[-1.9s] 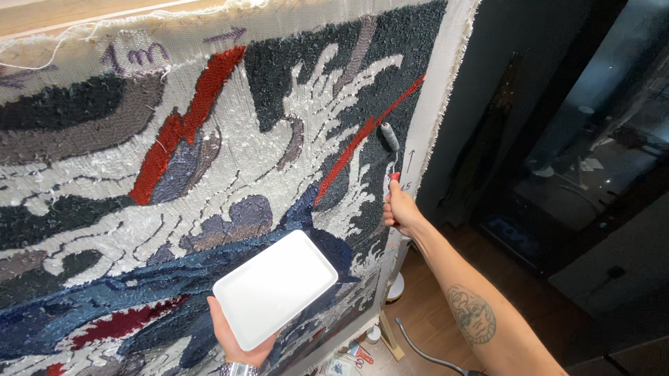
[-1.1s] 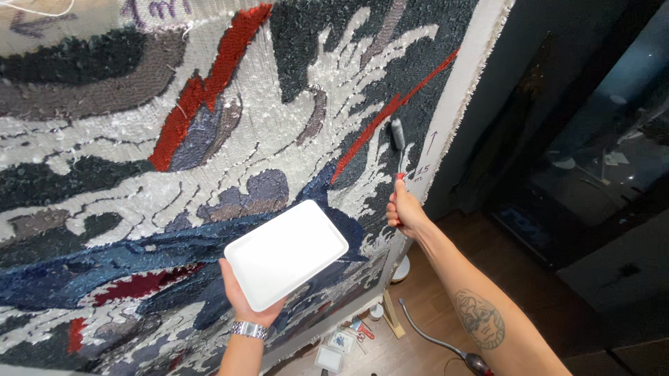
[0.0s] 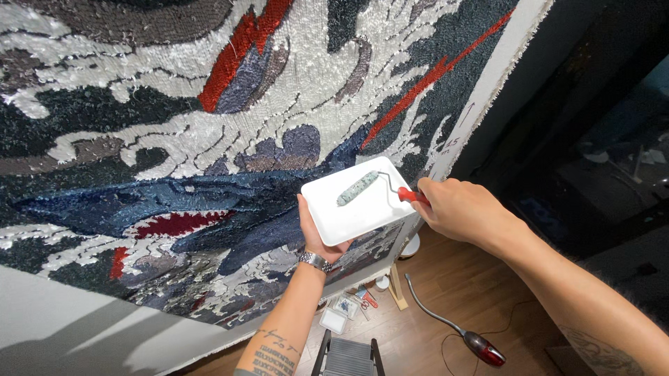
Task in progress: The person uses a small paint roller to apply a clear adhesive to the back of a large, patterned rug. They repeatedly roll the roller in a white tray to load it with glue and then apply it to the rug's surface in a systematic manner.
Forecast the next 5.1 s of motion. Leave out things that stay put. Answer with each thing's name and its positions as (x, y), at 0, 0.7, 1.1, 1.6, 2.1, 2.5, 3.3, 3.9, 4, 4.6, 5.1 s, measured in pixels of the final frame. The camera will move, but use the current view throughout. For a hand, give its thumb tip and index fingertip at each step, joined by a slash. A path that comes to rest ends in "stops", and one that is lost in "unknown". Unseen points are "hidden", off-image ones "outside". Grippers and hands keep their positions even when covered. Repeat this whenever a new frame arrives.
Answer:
white plastic tray: (358, 201) (372, 203) (380, 203) (383, 201) (378, 205) (358, 215) (354, 214) (357, 217) (357, 217) (348, 220) (356, 219)
small red-handled paint roller: (387, 183) (407, 183) (421, 190) (425, 195) (440, 169) (438, 162) (435, 163) (435, 162) (435, 165) (425, 167) (428, 177)
left hand: (297, 188)/(341, 183) (310, 187)/(357, 184) (320, 189)/(357, 184) (327, 187)/(362, 182) (323, 192)/(359, 190) (308, 207)/(341, 198) (304, 206)/(335, 197) (307, 208)/(339, 200) (306, 208)/(338, 199) (297, 213)/(329, 202) (304, 212)/(335, 202)
right hand: (420, 203)/(428, 199) (447, 200)/(447, 212) (459, 205)/(463, 227) (458, 211)/(452, 231) (462, 185)/(461, 205) (452, 171)/(458, 195) (447, 170)/(456, 191) (446, 169)/(459, 190) (447, 172)/(457, 195) (436, 172)/(450, 192) (438, 185)/(450, 205)

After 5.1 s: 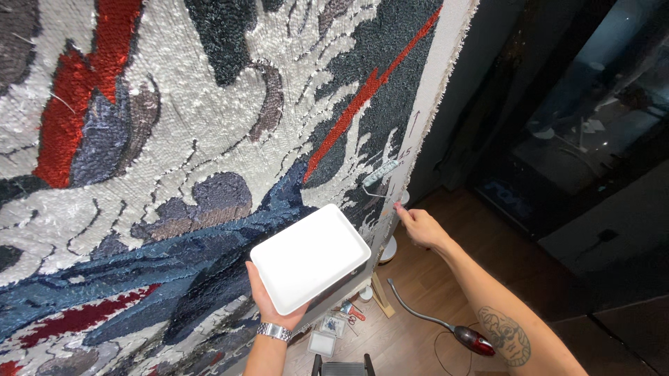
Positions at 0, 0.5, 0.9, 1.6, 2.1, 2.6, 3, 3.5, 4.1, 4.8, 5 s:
white plastic tray: (310, 259) (303, 266) (309, 265) (303, 268) (305, 268) (299, 266) (299, 263) (304, 260) (286, 277) (264, 290) (257, 294)
small red-handled paint roller: (384, 196) (364, 193) (374, 202) (386, 178) (384, 179) (378, 183) (395, 171) (404, 170) (387, 186) (395, 168) (394, 168)
left hand: (248, 264)/(285, 242) (239, 274)/(278, 251) (245, 269)/(283, 246) (235, 276)/(276, 252) (240, 273)/(279, 249) (235, 269)/(273, 247) (236, 267)/(274, 245) (238, 266)/(276, 241) (215, 290)/(254, 259) (184, 304)/(232, 272) (176, 315)/(223, 278)
right hand: (395, 204)/(411, 224) (374, 198)/(395, 217) (388, 211)/(407, 229) (402, 188)/(412, 200) (394, 207)/(393, 209) (385, 218)/(384, 210) (400, 205)/(401, 185) (410, 207)/(412, 180) (400, 223)/(394, 197) (402, 208)/(403, 181) (401, 208)/(402, 181)

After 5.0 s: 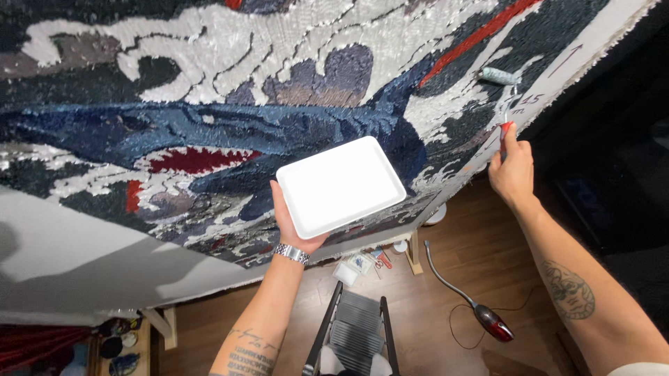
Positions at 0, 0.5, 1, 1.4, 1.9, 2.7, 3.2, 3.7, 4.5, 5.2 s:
white plastic tray: (341, 187) (333, 190) (322, 201) (319, 209) (320, 221) (337, 228) (386, 208) (429, 199) (441, 202) (450, 203)
small red-handled paint roller: (508, 109) (512, 108) (520, 116) (526, 123) (532, 121) (534, 116) (526, 137) (532, 136) (545, 135) (577, 109)
left hand: (271, 179)/(312, 164) (264, 184)/(309, 167) (257, 192)/(302, 178) (254, 198)/(301, 183) (259, 208)/(302, 195) (280, 219)/(322, 204) (331, 196)/(371, 185) (373, 178)/(414, 176) (386, 184)/(426, 181) (393, 187)/(435, 183)
right hand: (498, 155)/(512, 125) (500, 144)/(517, 124) (506, 150)/(524, 132) (510, 157)/(530, 138) (516, 156)/(535, 137) (516, 151)/(535, 134) (508, 175)/(525, 150) (520, 177)/(532, 151) (530, 173)/(543, 148) (558, 152)/(576, 124)

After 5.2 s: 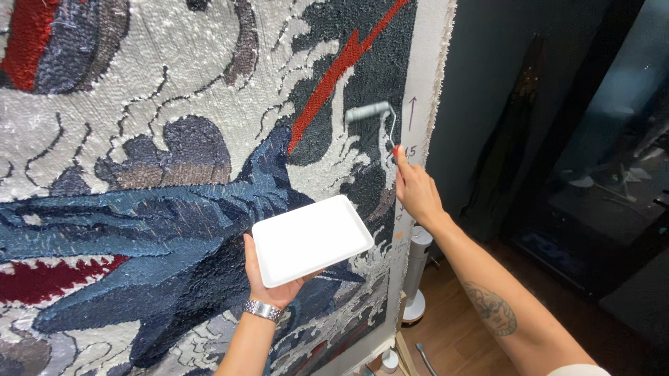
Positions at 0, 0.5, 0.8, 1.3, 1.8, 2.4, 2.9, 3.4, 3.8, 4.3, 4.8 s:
white plastic tray: (311, 240) (310, 238) (312, 240) (314, 242) (311, 243) (309, 247) (302, 239) (298, 236) (295, 240) (301, 240) (295, 237)
small red-handled paint roller: (391, 135) (398, 167) (408, 126) (403, 138) (407, 118) (399, 174) (391, 190) (316, 216) (307, 220) (311, 212) (315, 215)
right hand: (398, 173)/(398, 147) (399, 202)/(405, 176) (410, 168)/(415, 141) (409, 177)/(410, 151) (410, 156)/(414, 129) (411, 206)/(407, 184) (408, 213)/(404, 198) (342, 225)/(339, 222) (330, 228)/(330, 224) (344, 212)/(341, 209) (357, 212)/(344, 221)

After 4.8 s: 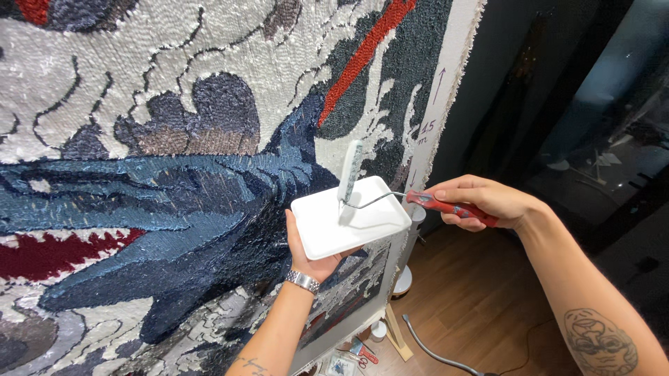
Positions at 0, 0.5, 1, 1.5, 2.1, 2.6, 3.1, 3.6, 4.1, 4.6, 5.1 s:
white plastic tray: (350, 217) (347, 212) (350, 208) (347, 210) (346, 213) (344, 215) (330, 227) (309, 237) (304, 238) (301, 237) (291, 242)
small red-handled paint roller: (384, 195) (384, 182) (382, 140) (396, 156) (393, 157) (385, 155) (381, 174) (360, 170) (340, 167) (357, 176) (345, 172)
left hand: (285, 204)/(335, 195) (283, 202)/(332, 194) (286, 198)/(330, 193) (282, 198)/(328, 194) (281, 201)/(326, 197) (277, 201)/(324, 196) (262, 217)/(308, 209) (239, 230)/(287, 219) (234, 233)/(282, 221) (230, 230)/(280, 219) (221, 243)/(270, 223)
right hand: (435, 194)/(414, 202) (430, 196)/(412, 199) (409, 160)/(397, 162) (435, 174)/(419, 174) (428, 173)/(417, 173) (410, 168)/(403, 170) (412, 188)/(403, 186) (390, 187)/(385, 182) (368, 182)/(362, 173) (385, 194)/(382, 186) (371, 192)/(368, 200)

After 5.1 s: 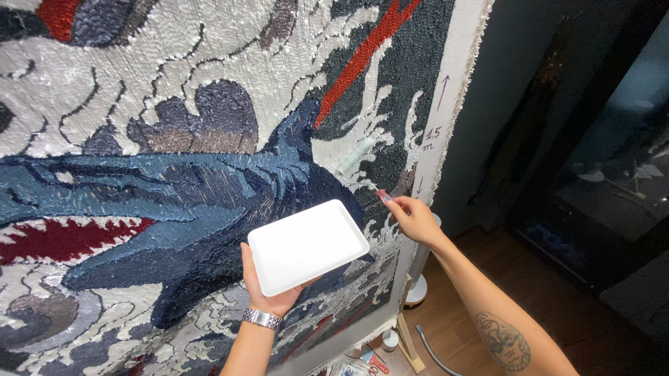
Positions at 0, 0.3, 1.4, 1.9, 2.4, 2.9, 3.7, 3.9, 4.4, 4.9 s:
white plastic tray: (307, 248) (302, 245) (310, 244) (325, 245) (318, 241) (323, 245) (322, 243) (323, 241) (319, 244) (316, 246)
small red-handled paint roller: (363, 181) (359, 161) (393, 158) (392, 149) (358, 130) (384, 132) (382, 142) (391, 158) (369, 122) (383, 145)
left hand: (241, 246)/(288, 228) (235, 240)/(283, 223) (248, 236)/(292, 225) (264, 238)/(307, 226) (254, 238)/(298, 223) (260, 240)/(302, 227) (259, 238)/(302, 224) (260, 236)/(302, 221) (256, 243)/(298, 225) (252, 245)/(295, 228)
right hand: (388, 202)/(384, 210) (381, 185)/(386, 207) (425, 170)/(438, 186) (421, 161)/(439, 176) (388, 151)/(393, 169) (399, 159)/(389, 168) (405, 165)/(414, 186) (412, 176)/(421, 196) (397, 139)/(407, 160) (407, 163)/(420, 185)

